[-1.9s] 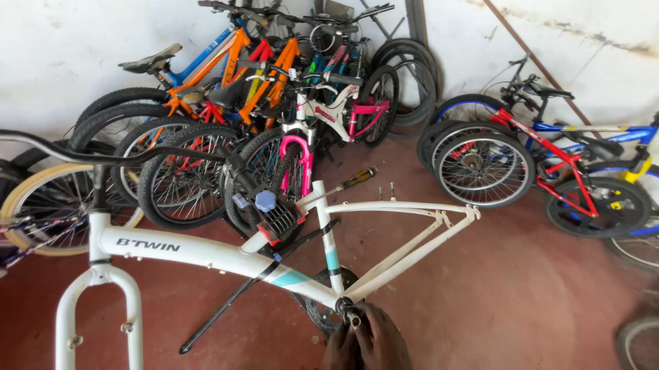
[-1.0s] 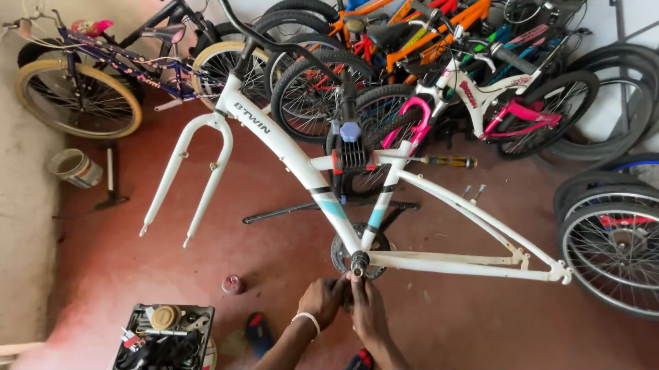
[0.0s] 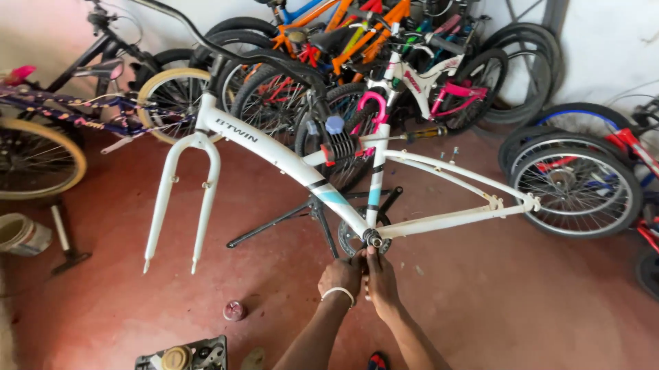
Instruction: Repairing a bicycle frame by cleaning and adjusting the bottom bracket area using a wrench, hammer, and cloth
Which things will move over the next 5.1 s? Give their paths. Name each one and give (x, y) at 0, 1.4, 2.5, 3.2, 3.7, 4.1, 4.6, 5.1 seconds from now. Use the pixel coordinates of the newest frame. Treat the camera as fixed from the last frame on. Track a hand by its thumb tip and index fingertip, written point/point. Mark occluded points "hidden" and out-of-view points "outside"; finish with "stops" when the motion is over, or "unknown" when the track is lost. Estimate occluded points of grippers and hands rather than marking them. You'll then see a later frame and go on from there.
black-handled socket wrench: (373, 253) (386, 251) (380, 256) (383, 256) (399, 237) (382, 222) (388, 251) (382, 275)
left hand: (360, 250)/(358, 273) (365, 250)/(362, 284) (369, 257)/(374, 275) (391, 240)/(385, 264) (390, 242)/(374, 248) (394, 240)/(379, 244) (393, 241)/(391, 253) (392, 242)/(390, 261)
right hand: (372, 247)/(359, 263) (387, 251)/(383, 267) (382, 255)/(371, 270) (379, 258)/(375, 269) (395, 233)/(397, 233) (378, 226)/(383, 225) (390, 257)/(390, 264) (379, 274)/(377, 285)

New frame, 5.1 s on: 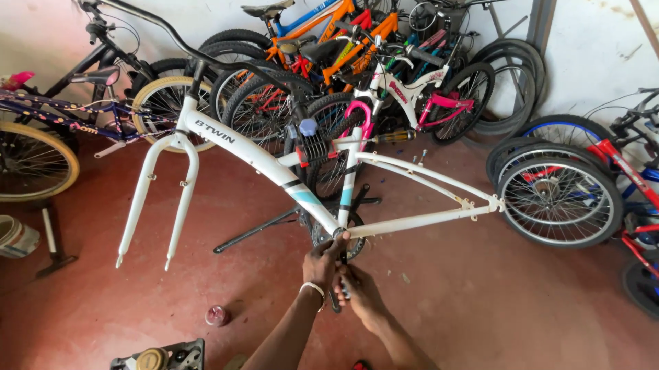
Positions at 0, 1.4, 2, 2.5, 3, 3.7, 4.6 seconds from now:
black-handled socket wrench: (344, 269) (346, 230) (343, 233) (342, 242) (346, 246) hidden (339, 264)
black crank arm: (324, 249) (314, 259) (324, 263) (322, 261) (322, 273) (318, 267) (319, 257)
left hand: (348, 235)/(349, 254) (325, 250)/(304, 263) (322, 265)/(323, 260) (313, 265)/(316, 270) (312, 279)/(321, 282) (303, 267)/(308, 274) (307, 265)/(309, 270)
right hand: (341, 269)/(339, 280) (335, 251)/(330, 237) (331, 238)/(343, 223) (335, 245)/(344, 238) (333, 243)/(346, 235) (342, 245)/(334, 241) (338, 255)/(347, 254)

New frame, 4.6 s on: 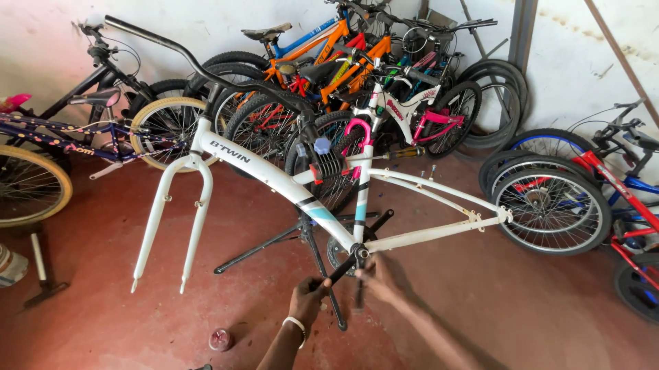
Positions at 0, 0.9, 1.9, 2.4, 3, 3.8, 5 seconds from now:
black-handled socket wrench: (360, 277) (338, 248) (373, 252) (365, 268) (376, 253) (371, 257) (372, 265)
black crank arm: (340, 271) (344, 304) (338, 272) (336, 275) (341, 263) (340, 268) (347, 280)
left hand: (329, 280)/(330, 285) (345, 311)/(347, 313) (332, 278)/(323, 300) (329, 277)/(322, 292) (328, 278)/(329, 271) (339, 274)/(338, 285) (351, 287)/(348, 306)
right hand: (359, 269)/(368, 267) (328, 245)/(319, 246) (376, 257)/(373, 243) (357, 253)/(359, 267) (376, 258)/(383, 253) (369, 264)/(378, 263) (365, 268)/(379, 270)

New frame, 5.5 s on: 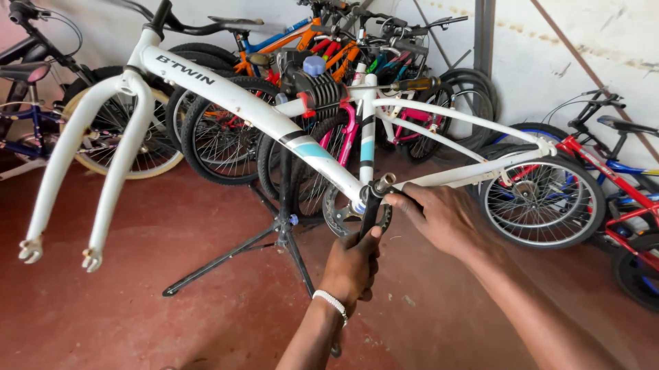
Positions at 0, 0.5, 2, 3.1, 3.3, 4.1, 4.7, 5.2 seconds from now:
black-handled socket wrench: (402, 193) (407, 219) (397, 227) (402, 231) (398, 222) hidden hidden hidden
black crank arm: (369, 216) (373, 218) (357, 214) (375, 213) (374, 216) (332, 219) stops
left hand: (377, 227)/(371, 254) (382, 236)/(382, 263) (368, 225)/(353, 249) (382, 234)/(385, 260) (387, 234)/(386, 265) outside outside outside
right hand: (390, 203)/(407, 210) (404, 215)/(410, 233) (393, 203)/(391, 225) (398, 209)/(391, 226) (401, 211)/(402, 224) unknown

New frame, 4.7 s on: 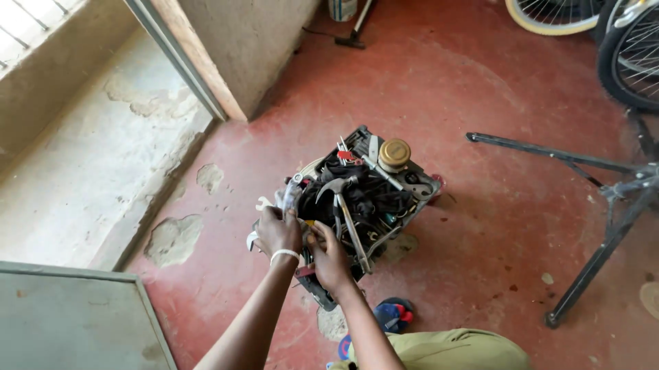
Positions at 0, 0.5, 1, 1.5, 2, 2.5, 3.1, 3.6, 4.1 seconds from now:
white and blue checked cloth: (289, 199) (633, 149) hidden hidden hidden hidden hidden hidden hidden
left hand: (292, 211)/(282, 217) (478, 196)/(462, 193) outside unknown
right hand: (315, 233)/(317, 222) (504, 202)/(547, 162) outside unknown

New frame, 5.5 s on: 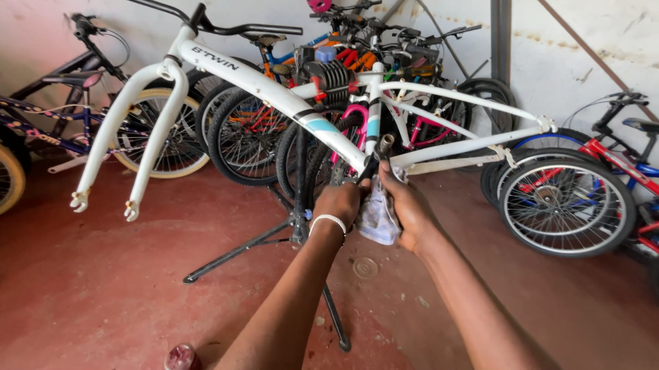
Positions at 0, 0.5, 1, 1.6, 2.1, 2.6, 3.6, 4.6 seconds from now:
white and blue checked cloth: (379, 211) (417, 209) (413, 206) (428, 206) (410, 214) (400, 216) (390, 216) (390, 212)
left hand: (361, 189)/(358, 206) (363, 188)/(359, 214) (357, 188)/(353, 208) (358, 180)/(343, 203) (354, 182)/(336, 201) (359, 183)/(337, 199) (353, 187)/(332, 185) (360, 181)/(334, 192)
right hand: (381, 167)/(371, 184) (395, 171)/(390, 186) (390, 174)/(389, 184) (394, 171)/(401, 184) (390, 180)/(387, 190) (387, 174)/(370, 183) (378, 174)/(367, 176) (386, 168)/(372, 178)

